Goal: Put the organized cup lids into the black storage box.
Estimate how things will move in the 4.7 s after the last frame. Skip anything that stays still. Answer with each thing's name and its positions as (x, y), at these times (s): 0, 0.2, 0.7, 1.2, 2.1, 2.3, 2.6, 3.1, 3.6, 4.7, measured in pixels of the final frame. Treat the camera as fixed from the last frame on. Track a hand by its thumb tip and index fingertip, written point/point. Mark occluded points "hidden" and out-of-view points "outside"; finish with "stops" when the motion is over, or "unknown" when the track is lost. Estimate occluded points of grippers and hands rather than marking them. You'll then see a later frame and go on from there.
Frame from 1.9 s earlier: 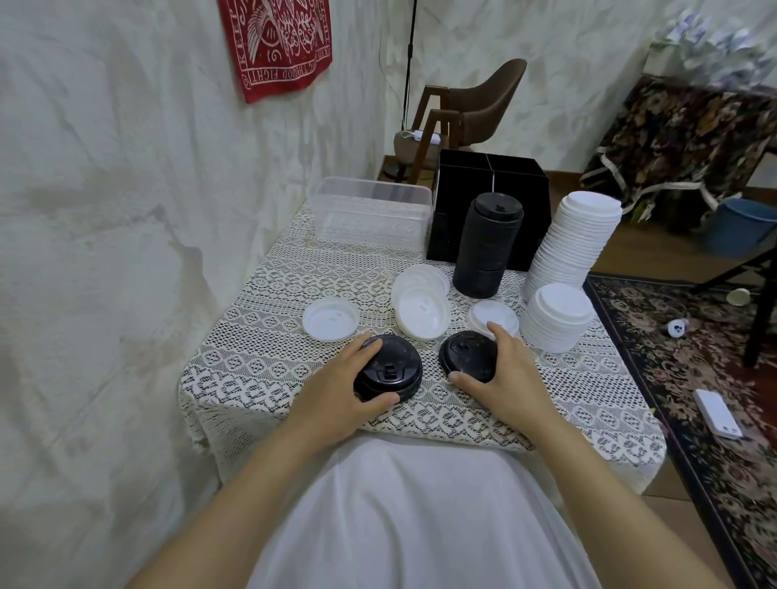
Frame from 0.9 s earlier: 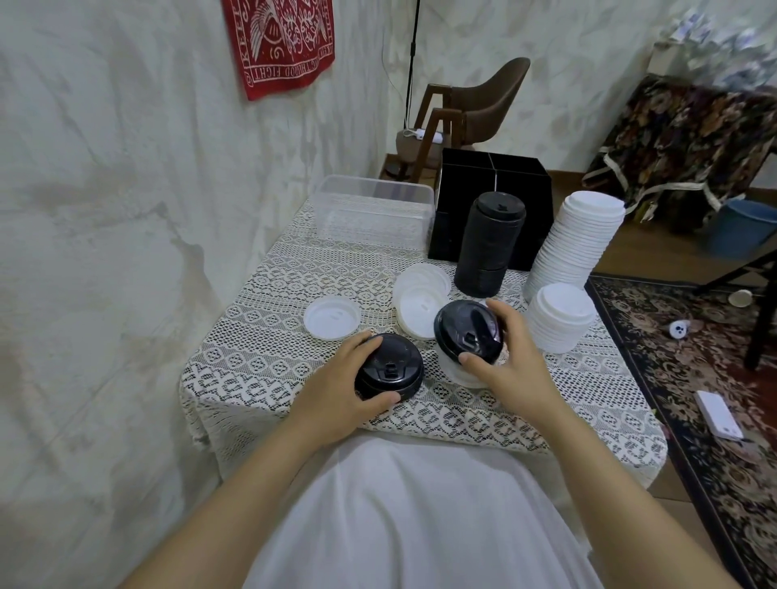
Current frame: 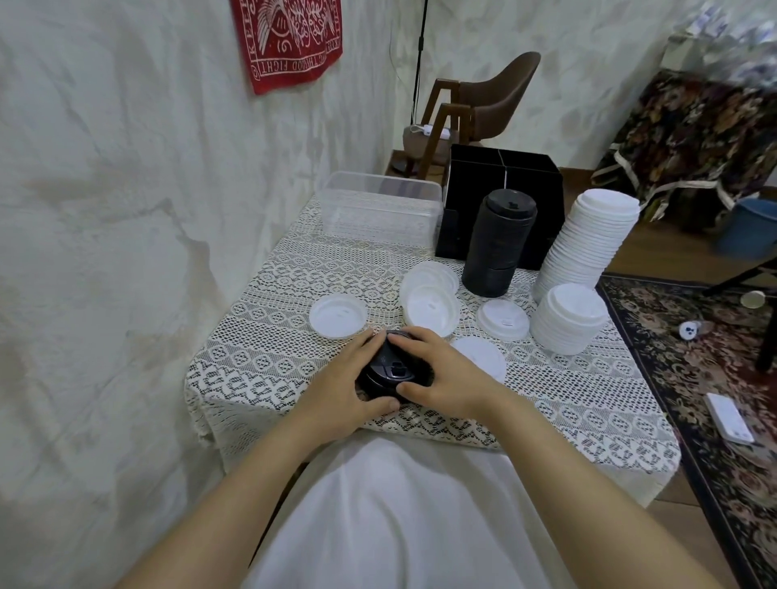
short stack of black lids: (388, 379) (390, 379) (393, 374) (410, 358) (453, 292) (474, 285) (501, 291) (499, 314) stops
white cup lid: (478, 361) (478, 361) (478, 361) (478, 361) (474, 363) (458, 367) (430, 378) (427, 382) (427, 372) (403, 374)
white cup lid: (503, 319) (503, 319) (503, 319) (503, 319) (494, 308) (481, 309) (460, 309) (423, 311) stops
left hand: (399, 398)/(382, 321) (398, 394)/(381, 325) (396, 402)/(384, 330) (412, 398)/(404, 317) (456, 331)/(438, 257) (476, 321)/(458, 250) (500, 324)/(484, 257) (493, 342)/(492, 279) (468, 302)/(470, 264) (403, 404)/(394, 337)
right hand: (396, 384)/(387, 331) (395, 386)/(386, 333) (397, 405)/(384, 334) (412, 396)/(401, 323) (445, 332)/(451, 317) (433, 339)/(434, 332) (404, 356)/(410, 368) (402, 358)/(405, 363) (417, 352)/(417, 369) (421, 347)/(426, 307)

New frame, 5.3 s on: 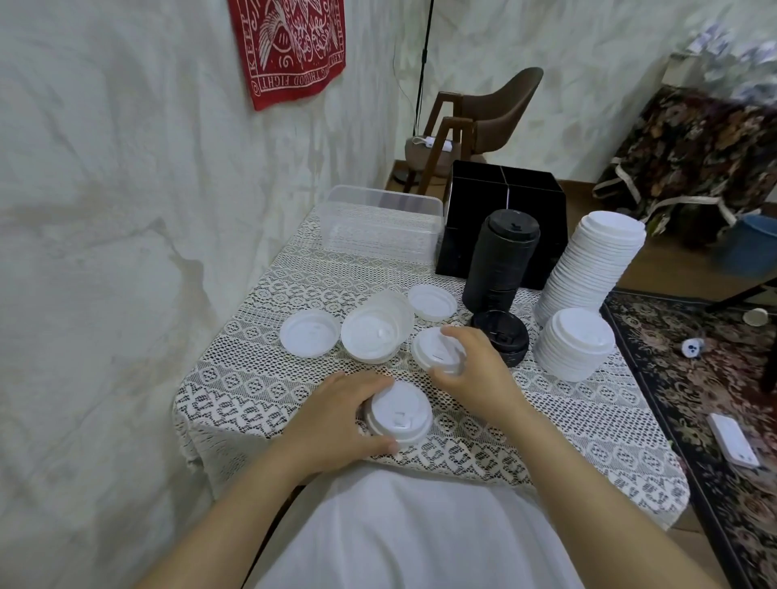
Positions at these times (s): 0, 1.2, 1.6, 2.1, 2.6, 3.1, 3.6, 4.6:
white cup lid: (438, 350) (395, 409) (396, 409) (395, 408) (396, 409) (396, 408) (384, 405) hidden
white cup lid: (370, 334) (370, 334) (370, 334) (389, 333) (452, 343) (468, 383) (422, 389) (394, 408)
left hand: (400, 441)/(395, 366) (394, 438)/(396, 372) (392, 438)/(393, 372) (391, 439)/(392, 372) (392, 438)/(393, 372) (391, 441)/(392, 375) (396, 445)/(387, 357) (302, 361)/(304, 336)
right hand: (429, 368)/(440, 326) (393, 448)/(391, 386) (402, 355)/(392, 334) (402, 361)/(404, 354) (466, 347)/(456, 347) (478, 391)/(489, 350) (415, 420)/(419, 365) (389, 442)/(385, 392)

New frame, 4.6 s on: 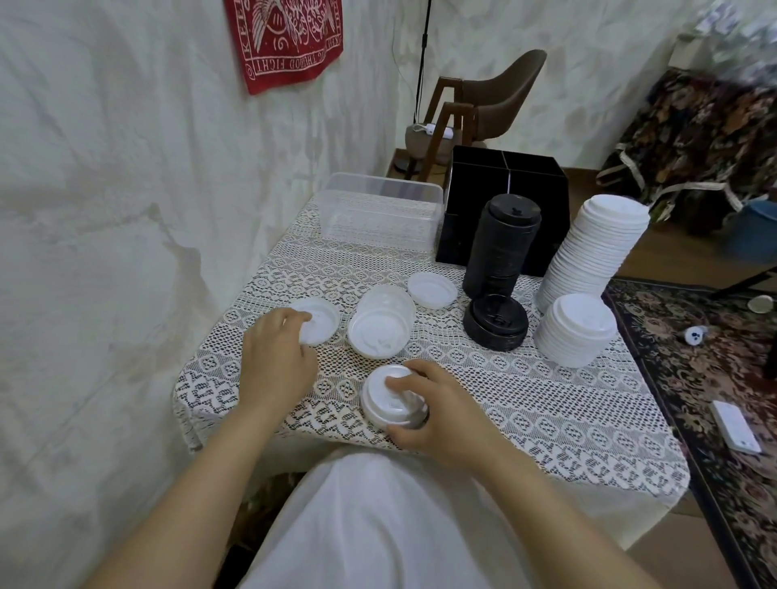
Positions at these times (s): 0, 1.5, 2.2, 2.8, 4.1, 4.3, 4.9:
white cup lid: (313, 321) (319, 369) (395, 391) (396, 393) (395, 394) (396, 394) hidden
white cup lid: (379, 333) (379, 333) (379, 333) (379, 333) (469, 368) (470, 368) (400, 381)
left hand: (301, 348)/(303, 324) (329, 401)/(322, 334) (400, 422)/(405, 358) (404, 431)/(406, 362) (405, 430)/(404, 364) (404, 431)/(405, 365) (407, 433)/(385, 329)
right hand: (388, 428)/(385, 378) (390, 430)/(388, 373) (384, 433)/(418, 332) (409, 409)/(399, 361) (493, 382)/(487, 398) (475, 389)/(477, 338) (394, 414)/(395, 354)

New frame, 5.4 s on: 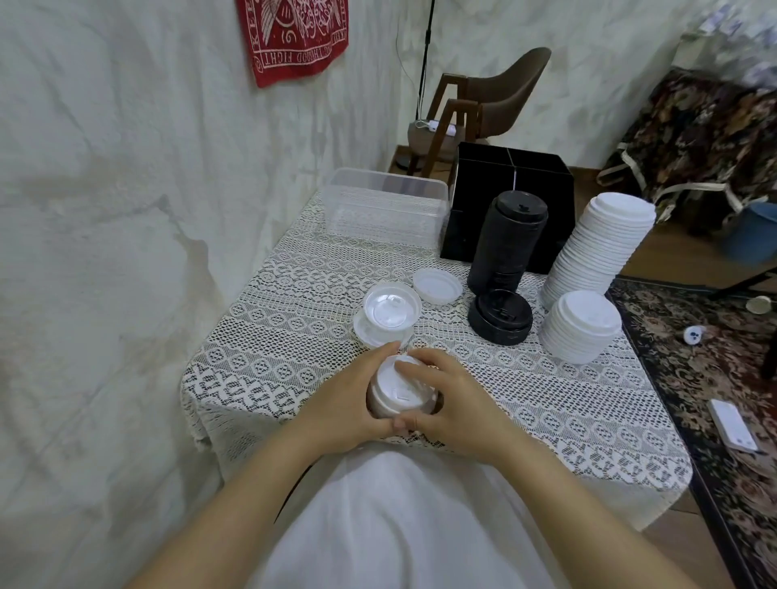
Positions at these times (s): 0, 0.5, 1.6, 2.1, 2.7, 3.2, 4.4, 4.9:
white cup lid: (392, 306) (394, 305) (405, 365) (410, 375) stops
white cup lid: (378, 334) (378, 334) (378, 334) (378, 334) (378, 334) (378, 334) (468, 366) (463, 368)
left hand: (410, 421)/(398, 335) (366, 330)/(371, 310) (379, 330)/(394, 327) (410, 375)/(402, 335) (409, 411)/(408, 341) (414, 419)/(401, 338) stops
right hand: (392, 418)/(392, 359) (391, 419)/(393, 363) (385, 424)/(411, 334) (388, 422)/(405, 345) (392, 435)/(403, 354) (402, 426)/(407, 354) (465, 326)/(458, 347) (447, 388)/(447, 329)

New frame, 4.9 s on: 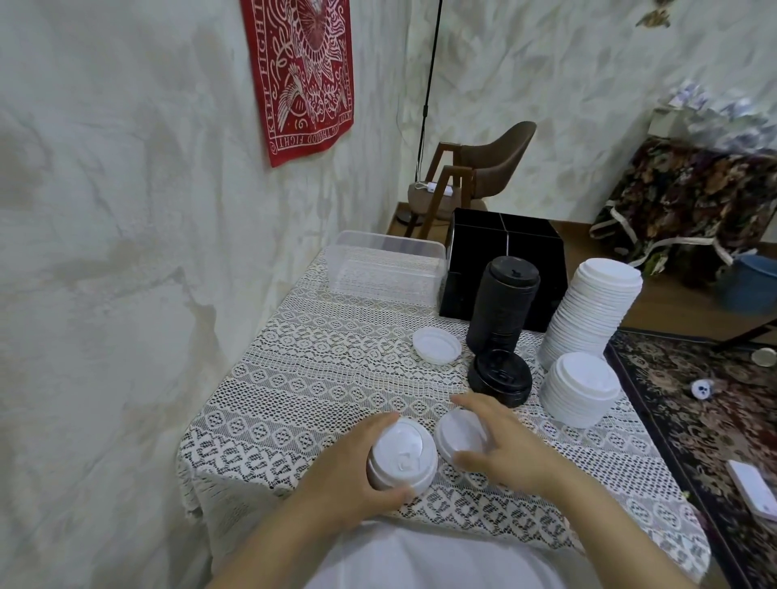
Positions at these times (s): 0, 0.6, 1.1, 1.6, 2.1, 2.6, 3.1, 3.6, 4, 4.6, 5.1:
white cup lid: (463, 436) (422, 434) (401, 447) (402, 449) (404, 451) (403, 451) (402, 451) (404, 453) hidden hidden hidden
white cup lid: (436, 345) (436, 345) (436, 345) (436, 345) (436, 343) (439, 365) (475, 452) (471, 445) (413, 439) (401, 451) (403, 448)
left hand: (413, 488)/(402, 406) (420, 495)/(404, 411) (420, 496)/(392, 394) (417, 481)/(400, 402) (412, 484)/(401, 405) (411, 485)/(400, 406) (410, 483)/(399, 407) (415, 487)/(400, 408) (422, 497)/(387, 391) (405, 476)/(389, 401) (401, 490)/(387, 402)
right hand: (448, 455)/(447, 392) (424, 468)/(410, 403) (401, 480)/(388, 414) (407, 494)/(389, 419) (450, 369)/(439, 355) (456, 355)/(439, 340) (453, 416)/(428, 423) (451, 461)/(472, 400) (408, 473)/(397, 400) (398, 482)/(385, 411) (405, 505)/(406, 412)

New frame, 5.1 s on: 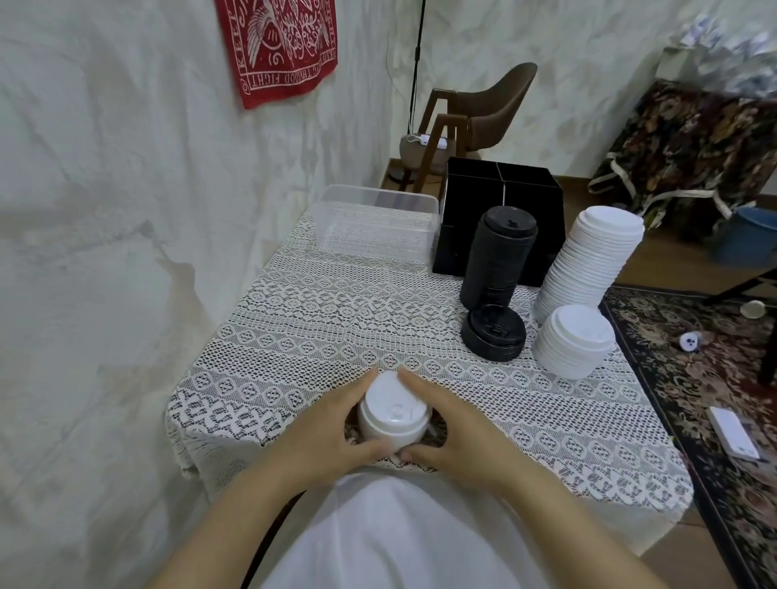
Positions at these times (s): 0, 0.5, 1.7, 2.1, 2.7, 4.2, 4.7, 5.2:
white cup lid: (395, 402) (432, 381) (597, 311) (595, 312) (594, 319) hidden hidden hidden
short stack of white lids: (573, 341) (573, 341) (573, 341) (573, 341) (573, 341) (582, 336) (583, 313) (591, 281)
left hand: (394, 442)/(379, 358) (419, 436)/(415, 342) (574, 348)/(579, 282) (590, 337)/(574, 286) (586, 339)/(576, 291) (582, 316)/(566, 318) (579, 304)/(576, 300) (594, 273)/(578, 279)
right hand: (398, 456)/(398, 367) (435, 431)/(439, 350) (583, 354)/(600, 296) (571, 349)/(595, 302) (571, 354)/(591, 308) (606, 315)/(582, 322) (600, 307)/(580, 311) (604, 282)/(596, 280)

